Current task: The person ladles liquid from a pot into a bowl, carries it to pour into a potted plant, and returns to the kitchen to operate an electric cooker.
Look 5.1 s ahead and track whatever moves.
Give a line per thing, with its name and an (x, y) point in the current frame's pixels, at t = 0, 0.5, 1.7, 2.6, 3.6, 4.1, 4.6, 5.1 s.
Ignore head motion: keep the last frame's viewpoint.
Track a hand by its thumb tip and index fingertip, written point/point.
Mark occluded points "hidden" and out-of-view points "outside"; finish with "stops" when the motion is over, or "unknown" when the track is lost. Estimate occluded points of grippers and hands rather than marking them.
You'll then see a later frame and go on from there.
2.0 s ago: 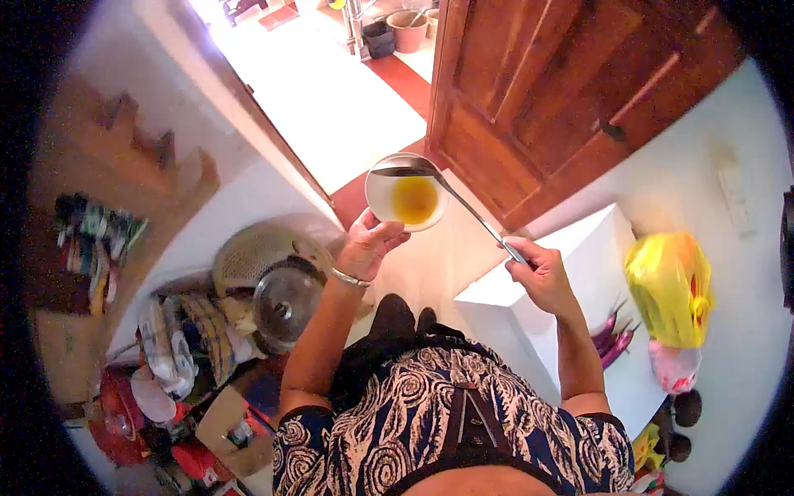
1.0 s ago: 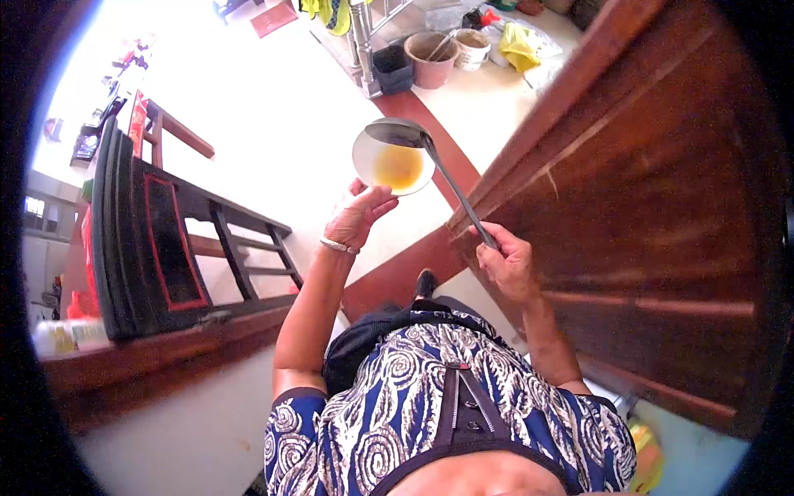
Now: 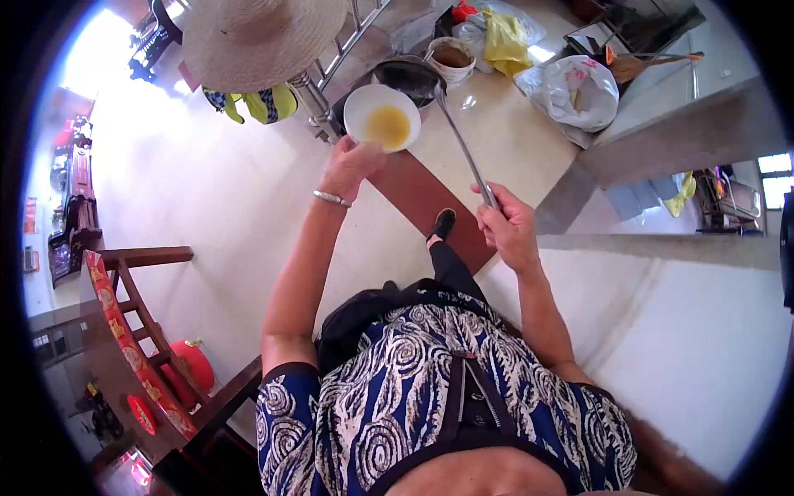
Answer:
white ceramic bowl: (382, 119) (343, 104) (362, 95) (381, 91) (375, 79) (378, 75) (380, 71) (384, 68)
long metal ladle: (454, 129) (405, 100) (432, 110) (425, 101) (421, 84) (421, 76) (429, 79) (428, 66)
left hand: (372, 142)/(372, 135) (339, 123)/(336, 121) (368, 115)/(346, 95) (381, 105)/(362, 89) (378, 96)/(355, 85) (372, 90)/(357, 77) (365, 84)/(361, 68) (370, 80)/(364, 65)
right hand: (485, 208)/(476, 191) (443, 161)/(436, 148) (466, 153)/(461, 146) (459, 130)/(460, 123) (458, 112)/(457, 109) (463, 101)/(459, 98) (478, 90)/(477, 89) (477, 74)/(473, 71)

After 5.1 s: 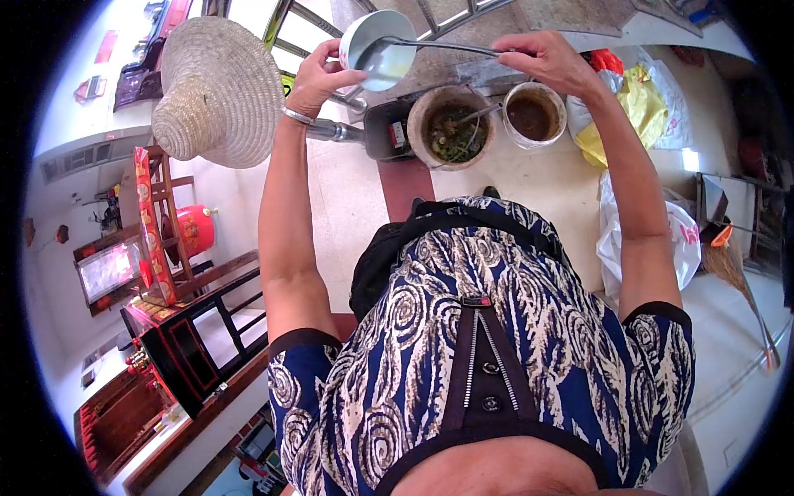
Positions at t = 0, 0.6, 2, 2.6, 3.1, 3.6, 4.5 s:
white ceramic bowl: (378, 50) (378, 50) (378, 42) (369, 40) (363, 44) (361, 48) (358, 49)
long metal ladle: (437, 45) (440, 33) (446, 45) (458, 50) (452, 68) (436, 63) (457, 80)
left hand: (363, 73)/(352, 46) (368, 73)/(352, 44) (374, 66)/(354, 38) (367, 63)/(345, 39) (363, 65)/(338, 43) (364, 70)/(336, 52) (362, 69)/(332, 52)
right hand: (505, 57)/(498, 47) (512, 46)/(506, 38) (514, 66)/(510, 57) (528, 79)/(523, 71) (517, 97)/(514, 89) (491, 91)/(488, 83) (507, 103)/(504, 99)

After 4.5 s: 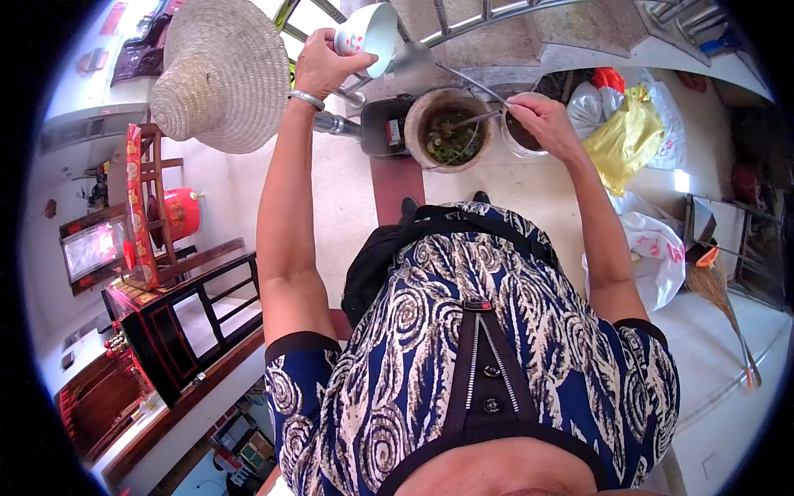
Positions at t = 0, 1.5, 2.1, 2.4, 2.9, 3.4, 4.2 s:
white ceramic bowl: (367, 38) (366, 60) (359, 75) (349, 62) (339, 60) (337, 45) (282, 17)
long metal ladle: (466, 79) (502, 50) (500, 95) (454, 95) (436, 91) (431, 17) outside
left hand: (370, 59)/(339, 40) (335, 70)/(364, 67) (324, 86)/(366, 85) (316, 77)/(357, 73) (313, 76)/(347, 72) (292, 59)/(344, 53) (223, 47)/(287, 21)
right hand: (515, 107)/(511, 103) (543, 91)/(521, 94) (539, 143)/(517, 145) (497, 137)/(477, 144) (484, 127)/(460, 137) (486, 61)/(461, 71) (530, 80)/(490, 88)

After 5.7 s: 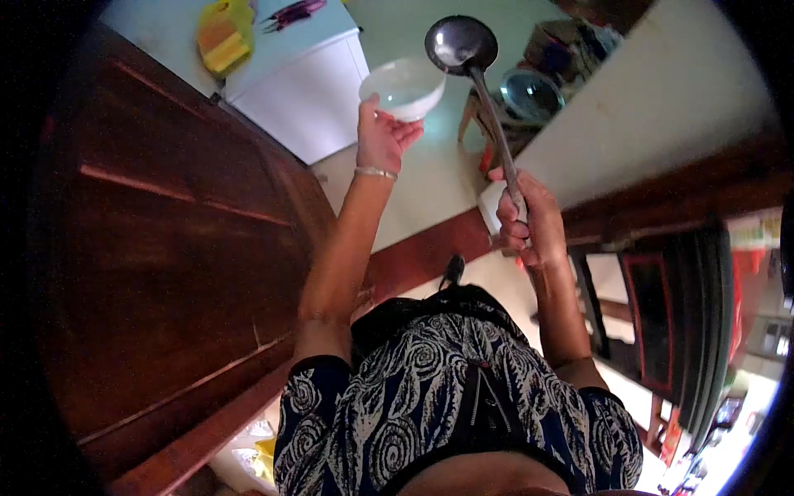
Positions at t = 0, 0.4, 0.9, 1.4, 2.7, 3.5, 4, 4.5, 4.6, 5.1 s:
white ceramic bowl: (403, 89) (411, 93) (424, 106) (399, 102) outside outside outside outside outside outside
long metal ladle: (489, 112) (469, 122) (466, 141) (418, 97) outside outside outside outside outside outside
left hand: (373, 95)/(389, 116) (394, 110)/(401, 107) (422, 135)/(408, 122) (405, 132)/(388, 123) outside outside outside outside outside outside
right hand: (526, 174)/(498, 178) (518, 183)/(487, 189) (511, 176)/(477, 182) (439, 110)/(412, 118) (578, 193)/(574, 201) (553, 144)/(551, 152) (560, 238)/(560, 244) (526, 59)/(528, 64) (526, 55)/(527, 59) (536, 12)/(534, 13)

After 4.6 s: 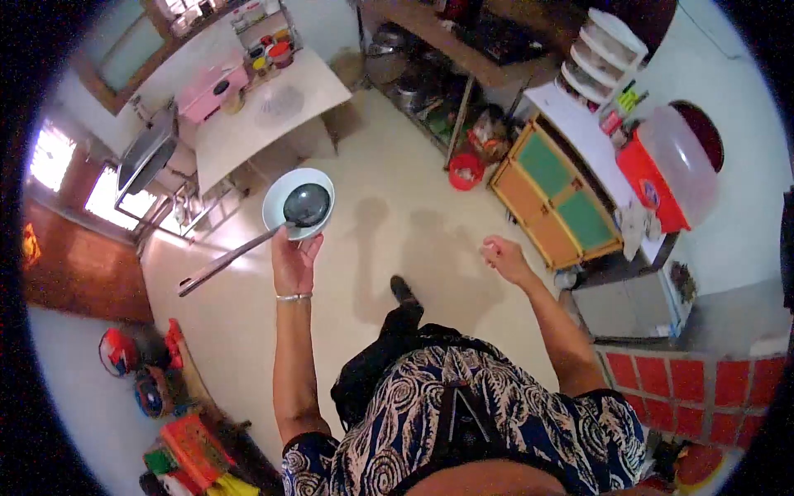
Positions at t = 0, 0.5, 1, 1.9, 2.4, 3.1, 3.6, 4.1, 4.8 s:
white ceramic bowl: (298, 203) (292, 174) (244, 189) (217, 206) (226, 208) (219, 235) (219, 246) (220, 252) (235, 216)
long metal ladle: (254, 242) (246, 210) (208, 238) (186, 249) (196, 247) (205, 274) (211, 279) (202, 284) (206, 248)
grey cloth: hidden (466, 46) (493, 93) (262, 210) (252, 231) (238, 249) (232, 287) (230, 281) (265, 232)
left hand: (283, 228)/(293, 216) (275, 195)/(286, 183) (228, 216)/(242, 198) (204, 231)/(219, 214) (216, 229)/(224, 219) (219, 254)/(225, 247) (223, 262)/(226, 257) (216, 269)/(223, 262) (229, 233)/(238, 233)
right hand: (484, 249)/(485, 248) (492, 179)/(489, 172) (495, 101)/(498, 91) (271, 197)/(266, 182) (260, 214)/(251, 193) (251, 240)/(243, 215) (248, 274)/(239, 252) (255, 268)/(241, 242) (280, 220)/(266, 202)

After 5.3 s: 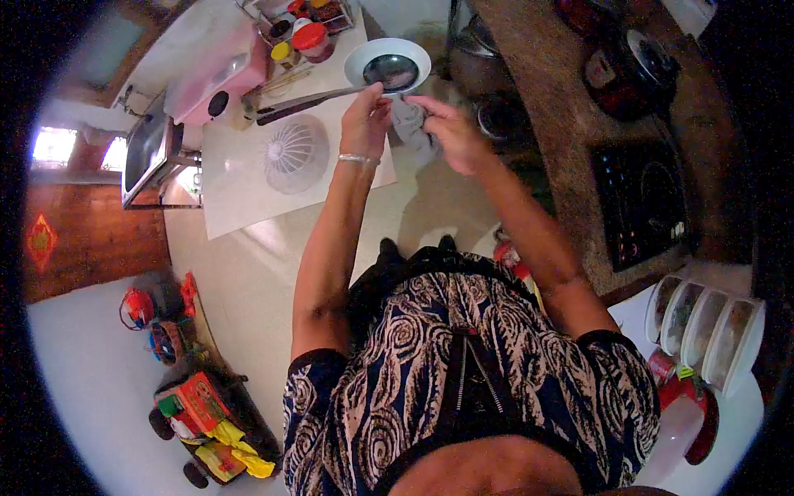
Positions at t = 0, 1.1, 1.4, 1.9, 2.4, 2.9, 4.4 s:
white ceramic bowl: (387, 67) (579, 20) (586, 11) outside outside outside outside
long metal ladle: (337, 93) (597, 7) outside outside outside outside outside
grey cloth: (413, 126) (591, 71) (603, 58) (662, 64) (657, 62) (636, 40) (635, 1)
left hand: (370, 88)/(379, 90) (556, 32)/(555, 34) (565, 22)/(565, 26) outside outside outside (639, 6)/outside
right hand: (423, 126)/(403, 103) (602, 65)/(591, 42) (612, 59)/(603, 39) (671, 68)/(661, 55) (667, 65)/(660, 60) (647, 46)/(641, 40) (647, 9)/(636, 5)

